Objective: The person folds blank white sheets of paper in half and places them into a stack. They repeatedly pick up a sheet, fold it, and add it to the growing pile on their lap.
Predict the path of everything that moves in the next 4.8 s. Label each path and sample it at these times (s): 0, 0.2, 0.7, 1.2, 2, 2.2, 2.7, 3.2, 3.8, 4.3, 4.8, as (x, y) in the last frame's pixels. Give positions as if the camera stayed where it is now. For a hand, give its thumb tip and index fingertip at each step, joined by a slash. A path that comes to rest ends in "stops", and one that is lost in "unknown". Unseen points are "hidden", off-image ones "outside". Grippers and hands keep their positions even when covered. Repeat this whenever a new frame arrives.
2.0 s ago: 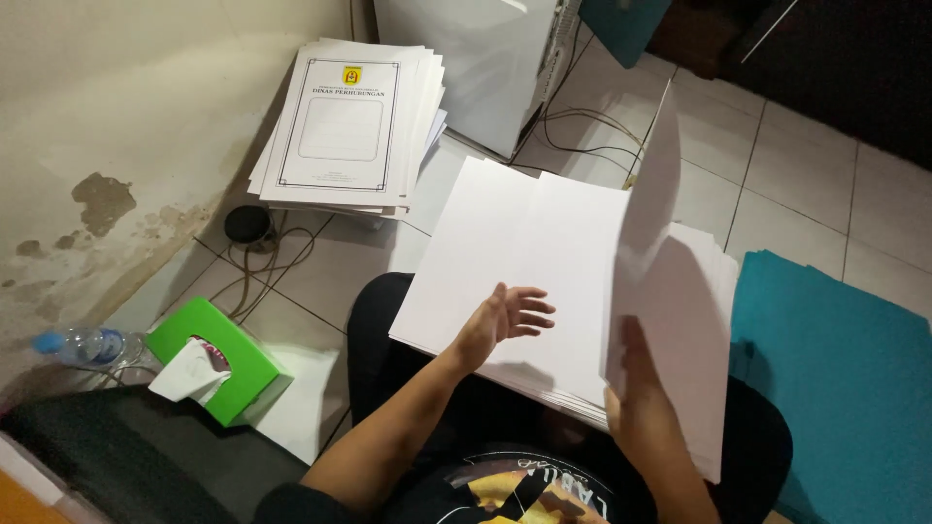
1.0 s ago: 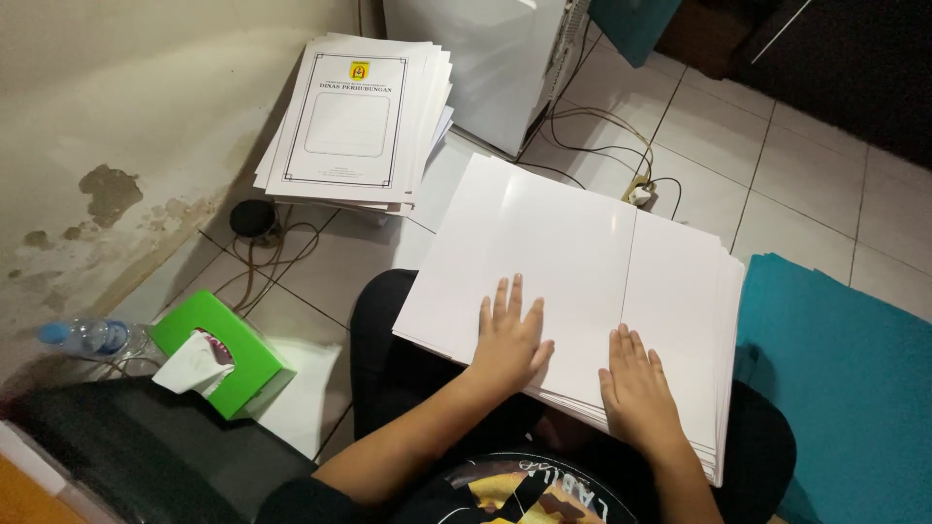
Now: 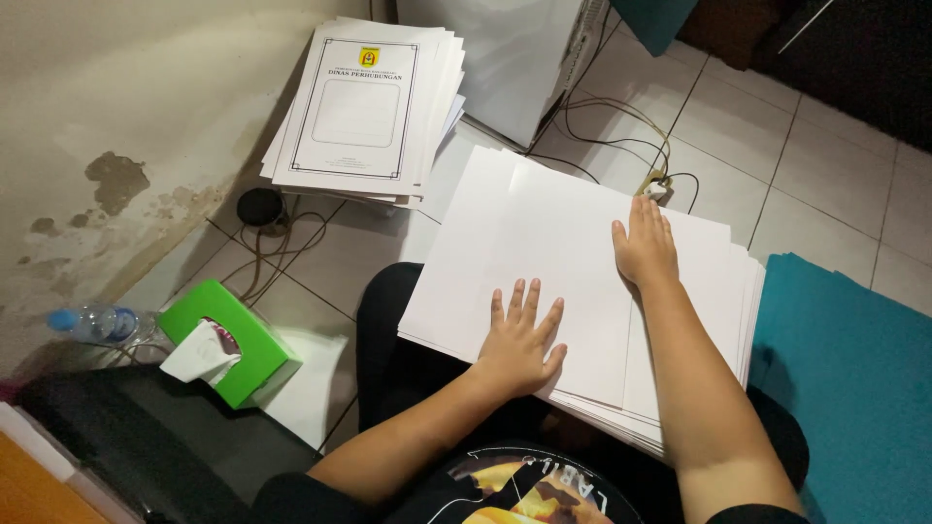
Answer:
white folder sheet with printed cover: (565, 279) (563, 281) (564, 284) (566, 284) (562, 287) (561, 286) (564, 289) (571, 293) (628, 358) (613, 178) (398, 98)
left hand: (564, 346)/(560, 303) (565, 344)/(561, 303) (645, 270)/(645, 236) (646, 233)/(647, 202) (609, 305)/(619, 272) (606, 306)/(618, 273) (610, 343)/(617, 306) (609, 425)/(615, 348) (556, 417)/(622, 442) (529, 318)/(533, 307) (371, 197)/(371, 213)
right hand: (616, 219)/(637, 201) (616, 248)/(634, 226) (598, 365)/(620, 330) (600, 368)/(621, 328) (608, 369)/(622, 329) (609, 379)/(620, 328) (621, 368)/(634, 323) (628, 372)/(631, 332) (764, 350)/(747, 332) (653, 311)/(641, 291) (558, 316)/(550, 310)

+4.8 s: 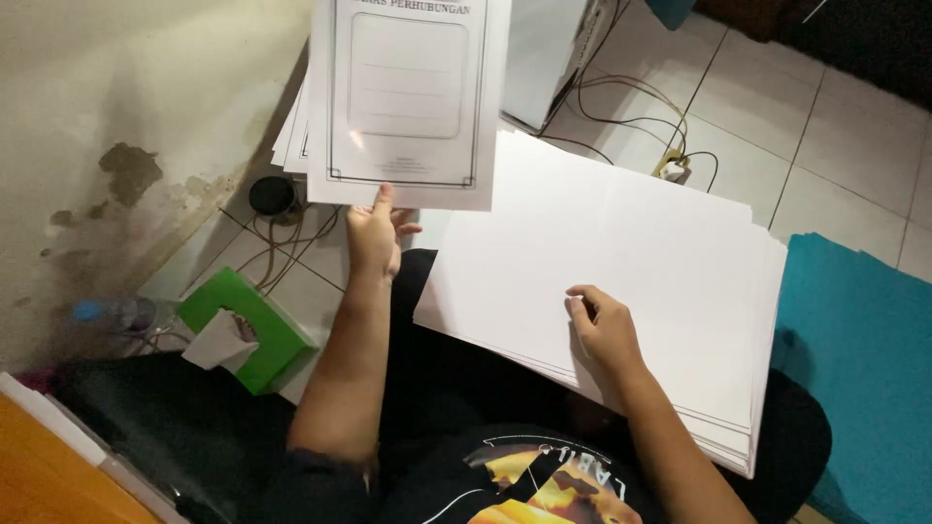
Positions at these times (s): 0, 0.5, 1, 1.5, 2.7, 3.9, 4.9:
white folder sheet with printed cover: (408, 80) (366, 97) stops
white folder sheet with printed cover: (590, 269) (590, 269) (590, 269) (590, 269) (590, 269) (605, 277) (699, 271)
left hand: (382, 183)/(382, 200) (362, 184)/(357, 192) (607, 362)/(619, 333) (612, 369)/(628, 338) (614, 362)/(623, 333) (482, 273)/(438, 254) (465, 248)/(459, 232)
right hand: (574, 301)/(565, 295) (568, 308)/(564, 299) (682, 354)/(700, 335) (716, 381)/(743, 377) (723, 393)/(754, 418) (600, 401)/(608, 367) (891, 419)/(872, 448)

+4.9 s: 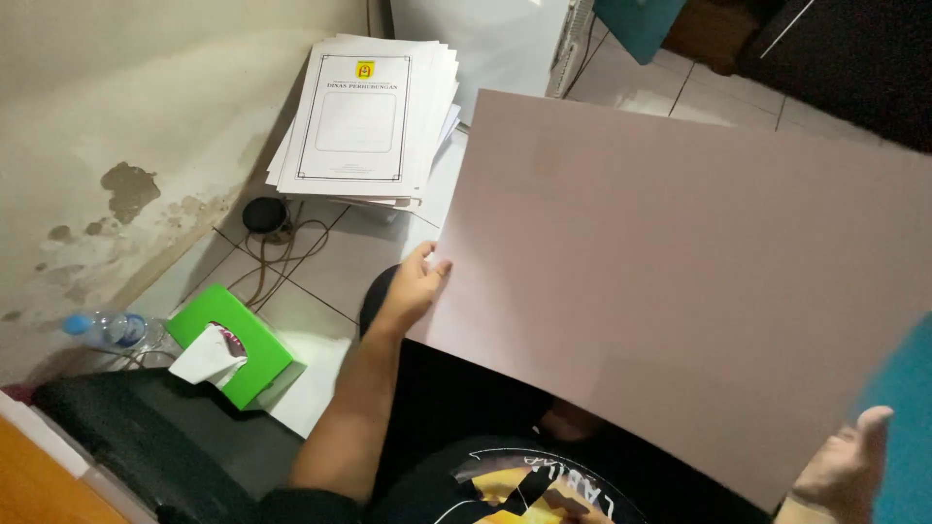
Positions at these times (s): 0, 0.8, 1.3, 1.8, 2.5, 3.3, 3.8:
white folder sheet with printed cover: (663, 277) (550, 290) (556, 293) (549, 285) (562, 287) stops
left hand: (447, 261)/(442, 247) (481, 279)/(484, 278) (565, 344)/(569, 310) (569, 330)/(573, 298) (630, 240)/(638, 216) (600, 257)/(608, 228) (646, 229)/(648, 201)
right hand: (856, 418)/(842, 447) (588, 356)/(614, 321) (587, 338)/(617, 313) (610, 248)/(629, 226) (599, 371)/(615, 333) (613, 293)/(631, 269) (607, 371)/(616, 330)

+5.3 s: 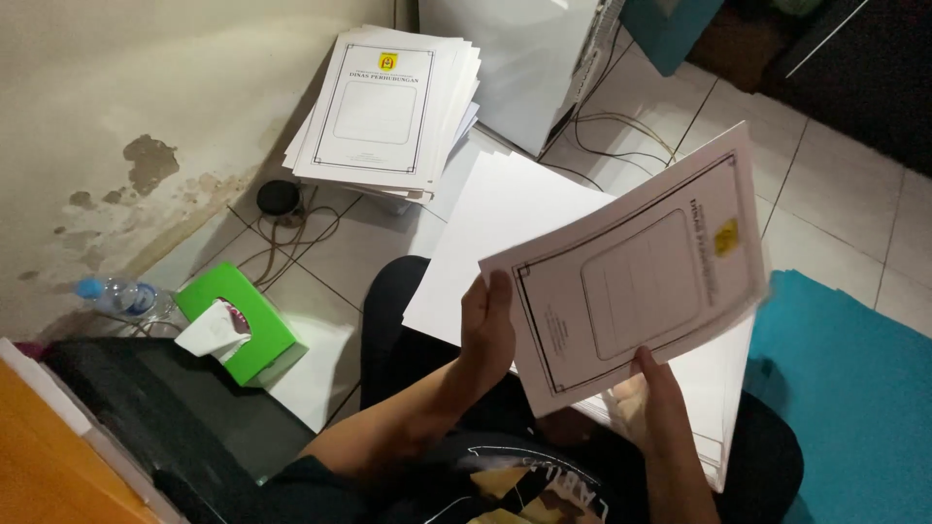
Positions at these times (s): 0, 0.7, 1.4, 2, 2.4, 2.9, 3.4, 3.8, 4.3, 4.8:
white folder sheet with printed cover: (633, 277) (474, 126) (381, 109) stops
white folder sheet with printed cover: (517, 218) (517, 218) (517, 218) (517, 218) (517, 218) (588, 276) (598, 283) (574, 275) (547, 286) (547, 290)
left hand: (504, 277)/(534, 274) (417, 207)/(401, 232) (387, 189)/(391, 204) (610, 397)/(624, 368) (614, 409)/(619, 348) (614, 403)/(627, 353) (628, 399)/(633, 349) (565, 303)/(586, 301) (568, 316)/(566, 280) (570, 329)/(572, 296)
right hand: (642, 351)/(649, 339) (545, 351)/(541, 345) (542, 350)/(539, 350) (684, 416)/(721, 403) (686, 415)/(721, 426) (752, 396)/(753, 374) (685, 382)/(695, 370) (586, 402)/(591, 341) (593, 378)/(614, 342) (598, 239)/(615, 215)

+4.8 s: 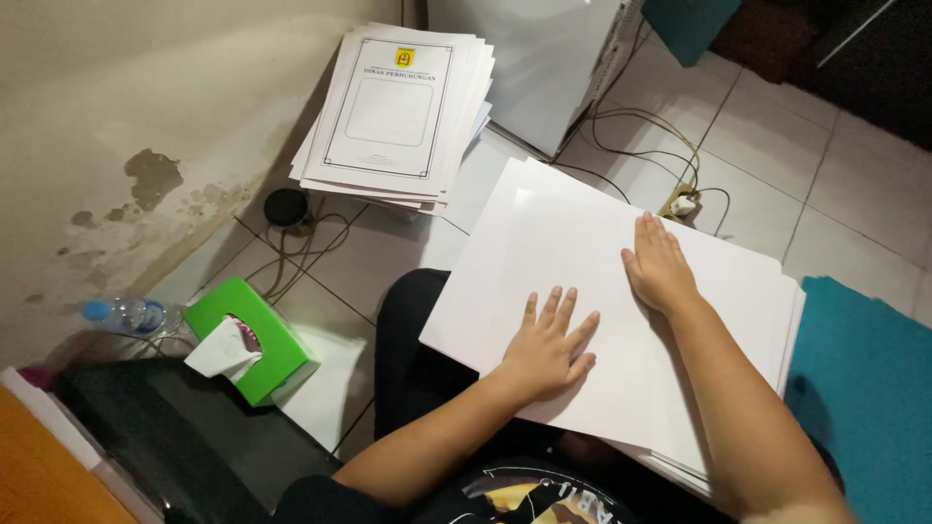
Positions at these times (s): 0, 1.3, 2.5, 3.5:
left hand: (595, 355)/(596, 316) (656, 291)/(660, 258) (640, 264)/(645, 237) (653, 287)/(657, 250)
right hand: (620, 251)/(638, 224) (620, 420)/(638, 376) (635, 352)/(658, 320) (629, 392)/(656, 352)

